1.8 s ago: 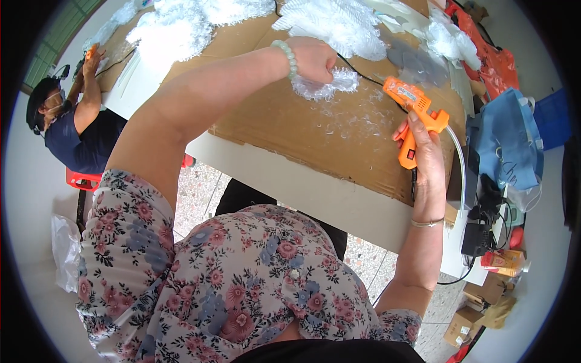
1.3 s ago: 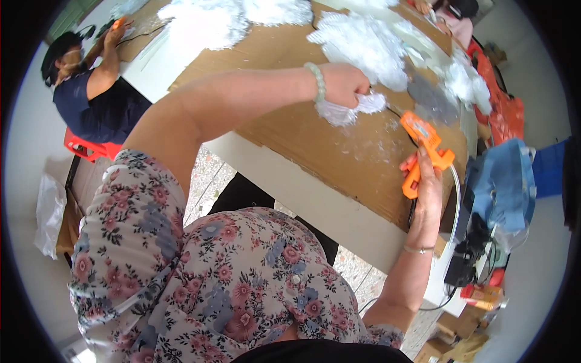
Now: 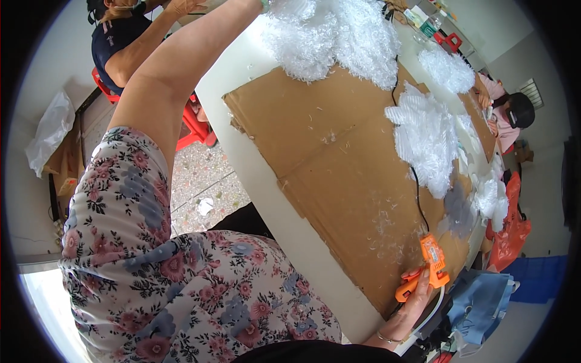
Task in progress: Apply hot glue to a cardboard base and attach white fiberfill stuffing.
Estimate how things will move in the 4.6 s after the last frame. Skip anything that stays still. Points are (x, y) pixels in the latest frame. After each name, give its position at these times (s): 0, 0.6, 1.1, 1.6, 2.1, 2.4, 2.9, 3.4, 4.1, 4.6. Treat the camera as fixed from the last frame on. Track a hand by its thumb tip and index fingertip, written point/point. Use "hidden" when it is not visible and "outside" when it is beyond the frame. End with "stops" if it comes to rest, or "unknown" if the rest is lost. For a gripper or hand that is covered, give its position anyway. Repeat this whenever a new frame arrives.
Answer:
orange hot glue gun: (433, 262) (434, 275) (436, 274) (437, 254) (435, 258) (438, 258) (435, 259) (440, 256) (439, 261) (438, 260)
white furry fabric piece: (298, 25) (288, 46) (288, 46) hidden hidden hidden hidden hidden hidden hidden
white furry fabric piece: hidden hidden hidden hidden hidden (430, 134) (453, 138) (404, 154) (361, 177) (358, 170)
left hand: outside (297, 23)/(301, 5) (312, 43)/(313, 10) (397, 135)/(419, 112) (432, 126)/(443, 126) (433, 122)/(436, 121) (470, 115)/(473, 123) (434, 148)/(439, 149) (349, 144)/(347, 133) (361, 135)/(365, 120)
right hand: (425, 270)/(419, 265) (424, 287)/(417, 284) (428, 281)/(426, 271) (436, 259)/(431, 248) (436, 262)/(429, 250) (439, 262)/(432, 248) (436, 263)/(432, 249) (442, 258)/(437, 246) (441, 262)/(430, 256) (441, 262)/(427, 258)

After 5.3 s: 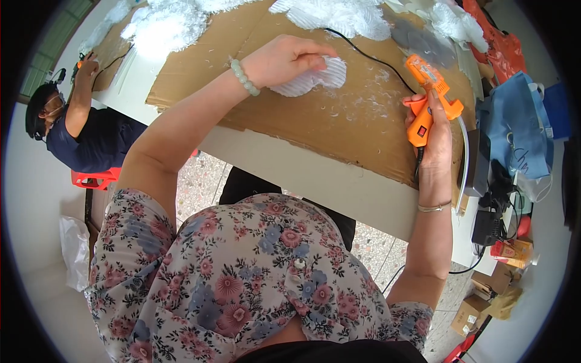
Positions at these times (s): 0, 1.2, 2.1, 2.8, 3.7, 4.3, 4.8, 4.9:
orange hot glue gun: (432, 91) (431, 90) (461, 102) (459, 106) (460, 103) (458, 102) (464, 107) (466, 104)
thin translucent sheet: hidden hidden hidden hidden (414, 58) (412, 57) outside outside
left hand: (323, 64)/(326, 62) (342, 84)/(341, 87) (312, 10)/(312, 8) (403, 50)/(405, 29) (406, 57)/(397, 39) (412, 54)/(408, 40) outside outside
right hand: (434, 91)/(421, 84) (434, 93)/(419, 90) (459, 105)/(444, 100) (455, 105)/(445, 99) (455, 101)/(446, 97) (456, 99)/(448, 93) (460, 104)/(452, 95) (462, 103)/(454, 96)

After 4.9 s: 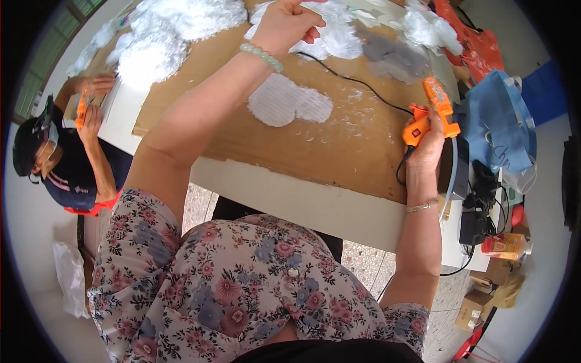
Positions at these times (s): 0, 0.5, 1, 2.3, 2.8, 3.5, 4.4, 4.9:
orange hot glue gun: (437, 109) (439, 111) (437, 110) (435, 110) (436, 111) (435, 110) (434, 110) (417, 109)
thin translucent sheet: (320, 7) (263, 69) (292, 80) (293, 102) stops
left hand: (318, 19)/(324, 5) (256, 70)/(264, 63) (279, 79)/(289, 72) (284, 96)/(289, 79) (284, 93)/(290, 78) (283, 94)/(290, 75) (284, 91)/(289, 76) (289, 90)/(290, 87)
right hand: (433, 109)/(425, 103) (434, 110)/(429, 105) (434, 109)/(427, 104) (433, 111)/(426, 107) (434, 110)/(425, 106) (433, 110)/(424, 106) (433, 112)/(419, 109) (414, 113)/(406, 111)

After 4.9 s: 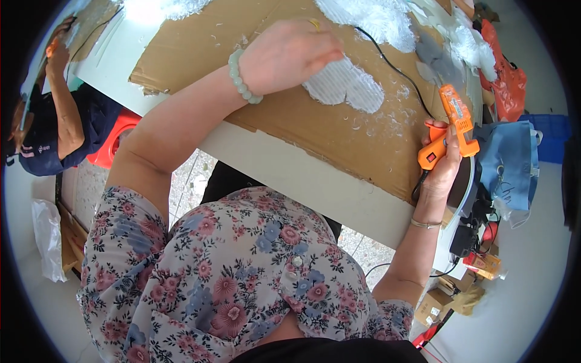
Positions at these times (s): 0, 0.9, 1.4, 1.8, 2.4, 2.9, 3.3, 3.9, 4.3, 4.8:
orange hot glue gun: (455, 123) (430, 128) (429, 128) (425, 128) (416, 112) (411, 92) (408, 102) (400, 87) (393, 83) (380, 72)
left hand: (334, 57)/(335, 54) (329, 121)/(342, 109) (332, 124)/(345, 106) (339, 119)/(342, 105) (336, 118)/(333, 106) (330, 114)/(329, 111) (329, 117)/(326, 113) (332, 119)/(329, 116) (331, 130)/(336, 117) (328, 128)/(338, 119)
right hand: (452, 126)/(442, 118) (426, 140)/(421, 126) (425, 140)/(420, 129) (418, 140)/(416, 132) (410, 127)/(412, 127) (407, 114)/(407, 107) (403, 122)/(407, 113) (393, 106)/(400, 101) (388, 101)/(396, 97) (375, 91)/(383, 89)

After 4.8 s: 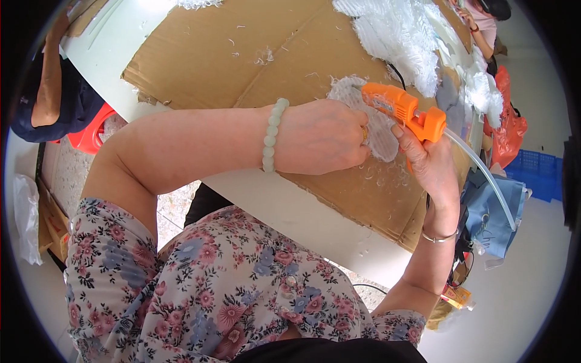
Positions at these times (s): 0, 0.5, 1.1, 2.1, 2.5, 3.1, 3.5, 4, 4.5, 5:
orange hot glue gun: (404, 109) (419, 126) (405, 109) (432, 144) (434, 160) (430, 169) (443, 171) (418, 158) (419, 141) (440, 166)
left hand: (338, 155)/(349, 146) (337, 153)/(350, 145) (339, 157)/(352, 149) (345, 158)/(356, 146) (344, 158)/(355, 144) (350, 148)/(352, 145) (351, 151)/(352, 145) (345, 153)/(355, 141) stops
right hand: (396, 128)/(401, 124) (409, 145)/(414, 137) (396, 128)/(399, 121) (433, 152)/(422, 143) (437, 173)/(424, 163) (429, 182)/(421, 173) (438, 183)/(431, 172) (419, 171)/(413, 160) (414, 151)/(407, 141) (435, 181)/(425, 165)

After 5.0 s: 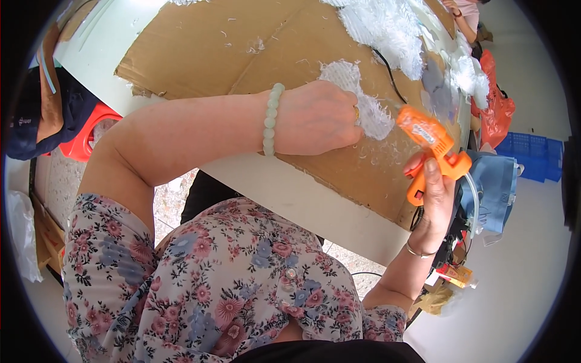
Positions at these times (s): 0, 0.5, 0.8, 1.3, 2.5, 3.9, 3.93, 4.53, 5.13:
orange hot glue gun: (432, 143) (432, 149) (417, 123) (396, 105) (472, 122) (404, 115) (405, 112) (406, 109) (417, 163)
white furry fabric piece: (360, 98) (360, 98) (360, 98) (360, 98) (367, 99) (359, 98) (361, 99) (361, 98) (367, 114)
left hand: (337, 138)/(342, 126) (337, 138)/(343, 126) (337, 138)/(342, 127) (334, 132)/(339, 127) (344, 130)/(355, 125) (339, 131)/(347, 126) (339, 131)/(347, 126) (336, 135)/(351, 129) (348, 98)/(370, 101)
right hand: (428, 158)/(417, 144) (427, 163)/(419, 153) (411, 140)/(402, 127) (387, 119)/(384, 110) (477, 140)/(452, 135) (394, 129)/(390, 120) (395, 125)/(390, 117) (403, 119)/(394, 109) (419, 180)/(409, 163)

